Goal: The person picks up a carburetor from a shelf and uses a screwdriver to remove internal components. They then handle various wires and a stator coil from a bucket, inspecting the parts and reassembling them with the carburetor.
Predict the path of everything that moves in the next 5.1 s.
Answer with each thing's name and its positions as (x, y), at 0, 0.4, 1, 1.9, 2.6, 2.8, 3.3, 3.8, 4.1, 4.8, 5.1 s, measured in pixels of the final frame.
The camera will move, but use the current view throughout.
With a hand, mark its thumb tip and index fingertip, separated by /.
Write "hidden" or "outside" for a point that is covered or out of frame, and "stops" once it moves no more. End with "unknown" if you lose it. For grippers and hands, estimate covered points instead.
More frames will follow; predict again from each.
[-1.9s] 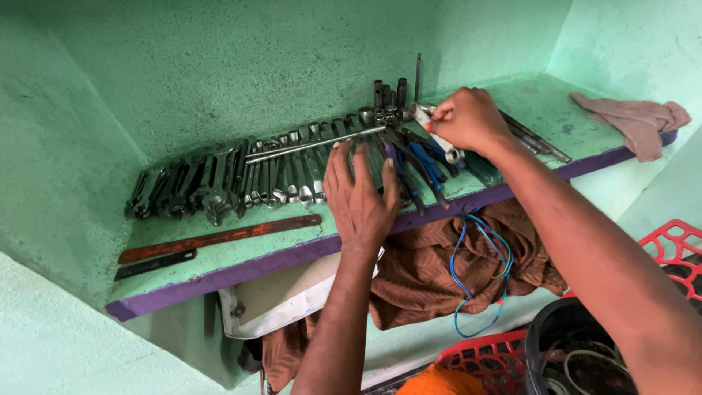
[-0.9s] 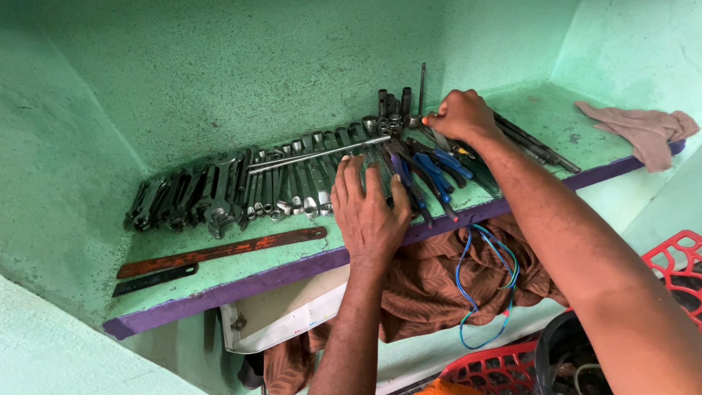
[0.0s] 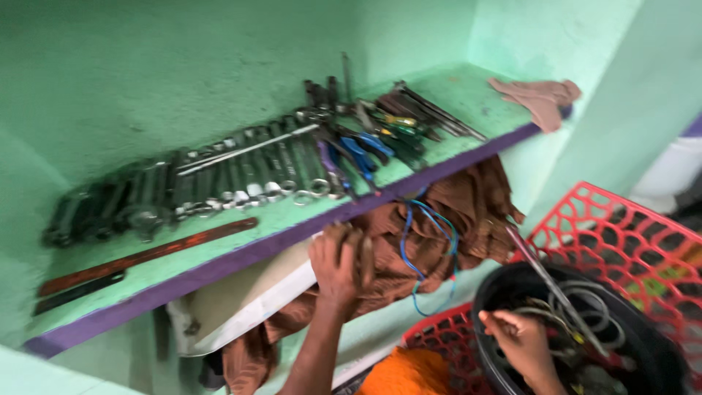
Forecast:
red claw hammer with steel shaft: (559, 294) (559, 294) (560, 280) (645, 254) (620, 283) (607, 295) (600, 344) (553, 348) (521, 341) (547, 148) (509, 106)
left hand: (365, 241)/(358, 231) (510, 316)/(506, 292) (514, 317)/(518, 306) (514, 321)/(518, 307) (528, 314)/(520, 299) (505, 296)/(498, 302) (509, 313)/(502, 301) (451, 247)/(479, 278) (418, 210)/(467, 245) (493, 162)/(485, 138) (493, 155)/(476, 104)
right hand: (482, 315)/(485, 322) (489, 354)/(490, 348) (571, 314)/(575, 303) (613, 275)/(608, 277) (602, 289)/(587, 290) (587, 303)/(573, 312) (588, 382)/(597, 341) outside/(587, 394) outside (570, 227)/(569, 205) (535, 147)/(532, 132)

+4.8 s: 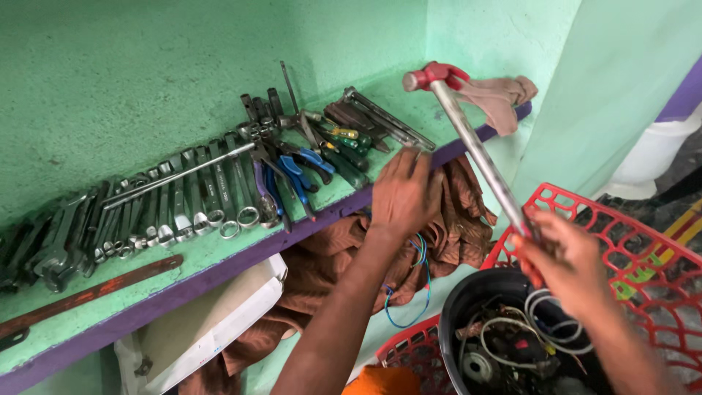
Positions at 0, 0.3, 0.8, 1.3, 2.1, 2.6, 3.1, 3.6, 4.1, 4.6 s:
red claw hammer with steel shaft: (483, 165) (450, 118) (419, 103) (408, 107) (402, 113) (414, 111) stops
coiled grey tubing: (535, 329) (535, 329) (535, 329) (535, 329) (535, 329) (535, 329) (535, 329) (535, 329) (542, 311) (546, 296)
left hand: (437, 177)/(427, 152) (441, 166)/(420, 114) (441, 175)/(404, 112) (434, 178)/(403, 116) (437, 177)/(410, 113) (437, 177)/(429, 145) (462, 276)/(455, 263) (482, 306)/(480, 289) (477, 306)/(480, 295) (481, 306)/(483, 299)
right hand: (518, 242)/(518, 217) (483, 156)/(481, 140) (440, 121)/(439, 115) (432, 131)/(430, 116) (436, 110)/(431, 109) (583, 259)/(552, 262) (611, 365)/(585, 367) (572, 359)/(564, 354) (531, 356)/(495, 316) (535, 321)/(547, 291)

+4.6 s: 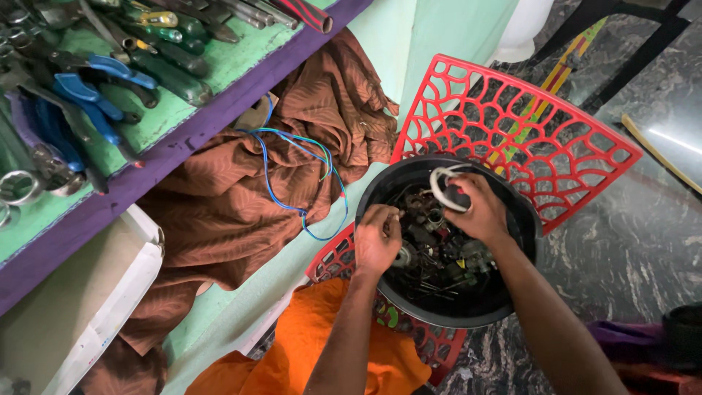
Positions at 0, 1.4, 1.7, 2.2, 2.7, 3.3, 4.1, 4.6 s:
dark rusty hammer head: hidden hidden hidden hidden (421, 242) (371, 243) (287, 59) outside
coiled grey tubing: (450, 190) (461, 209) stops
left hand: (394, 217)/(395, 209) (412, 243)/(404, 231) (404, 246)/(399, 229) (398, 225)/(399, 203) (397, 233)/(388, 209) (350, 236)/(374, 225) (207, 105)/(145, 70) (224, 89)/(168, 43)
right hand: (446, 213)/(452, 182) (431, 227)/(422, 209) (423, 242)/(414, 229) (421, 242)/(411, 231) (430, 237)/(427, 217) (394, 252)/(393, 223) (299, 71)/(299, 49) outside

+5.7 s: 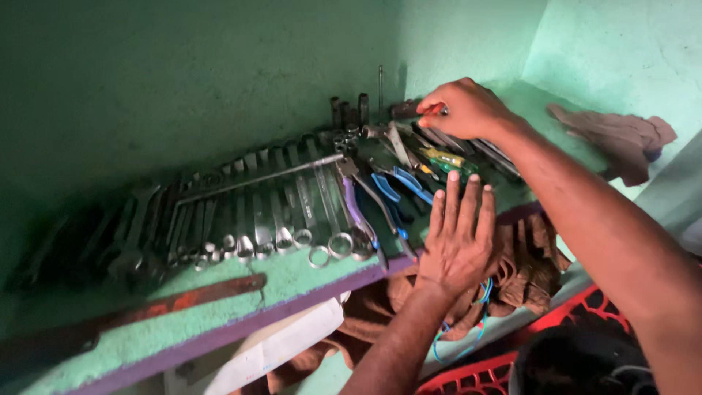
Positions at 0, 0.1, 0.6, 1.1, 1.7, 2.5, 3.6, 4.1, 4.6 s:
left hand: (496, 229)/(484, 185) (493, 234)/(487, 186) (461, 330)/(455, 284) (382, 310)/(355, 276) (389, 302)/(361, 276) outside outside outside (394, 365)/(433, 368)
right hand: (424, 124)/(421, 110) (434, 140)/(430, 124) (470, 250)/(477, 217) (467, 291)/(480, 248) outside/(608, 392) outside outside outside outside/(451, 389)

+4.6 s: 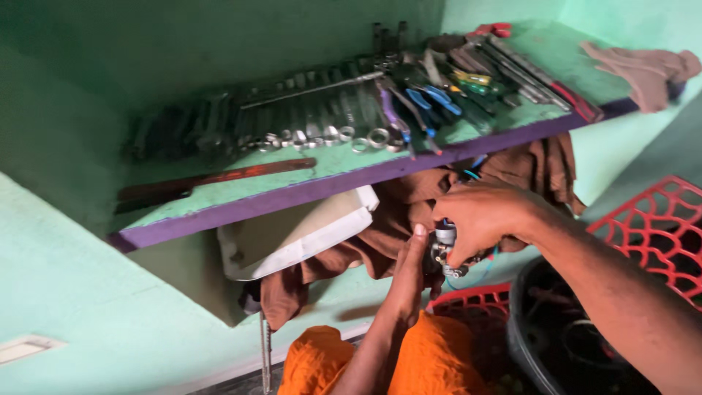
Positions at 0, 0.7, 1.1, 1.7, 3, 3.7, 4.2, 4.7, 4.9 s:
silver carburetor: (448, 248) (367, 218) (360, 232) (365, 236) (445, 201) (587, 39) (570, 17) (548, 33) (546, 31)
left hand: (417, 227)/(447, 240) (325, 223)/(364, 205) (320, 223)/(355, 213) (328, 226)/(362, 219) (389, 184)/(439, 186) (570, 167)/(567, 125) (597, 135)/(583, 88) (592, 140)/(567, 80) (592, 141)/(563, 80)
right hand: (459, 265)/(461, 244) (385, 222)/(367, 183) (386, 233)/(366, 206) (377, 249)/(368, 225) (442, 226)/(437, 164) (571, 62)/(604, 3) (554, 36)/outside (538, 47)/(557, 17) (538, 47)/(552, 15)

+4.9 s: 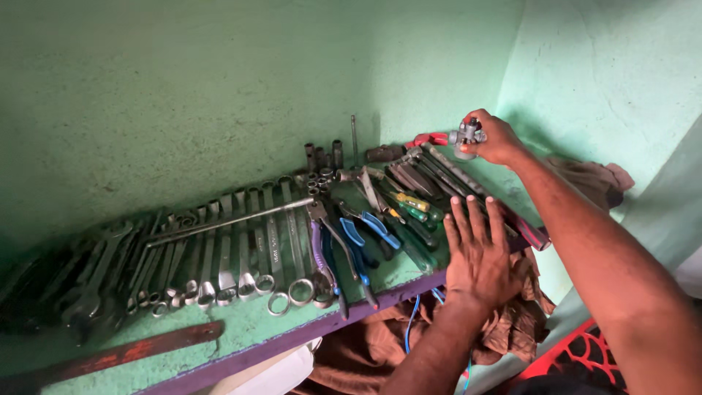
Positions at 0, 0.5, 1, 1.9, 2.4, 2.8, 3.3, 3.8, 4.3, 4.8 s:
silver carburetor: (467, 137) (488, 121) (494, 114) (499, 116) (499, 116) (499, 116) (499, 116) hidden hidden hidden
left hand: (527, 258)/(486, 199) (519, 257)/(485, 199) (514, 250)/(485, 196) (511, 257)/(496, 205) (491, 284)/(494, 239) (499, 286)/(491, 245) outside/(506, 345) outside outside outside
right hand: (463, 149)/(470, 123) (483, 133)/(497, 106) (487, 122)/(502, 102) (561, 204)/(564, 195) outside/(544, 393) outside outside outside outside outside

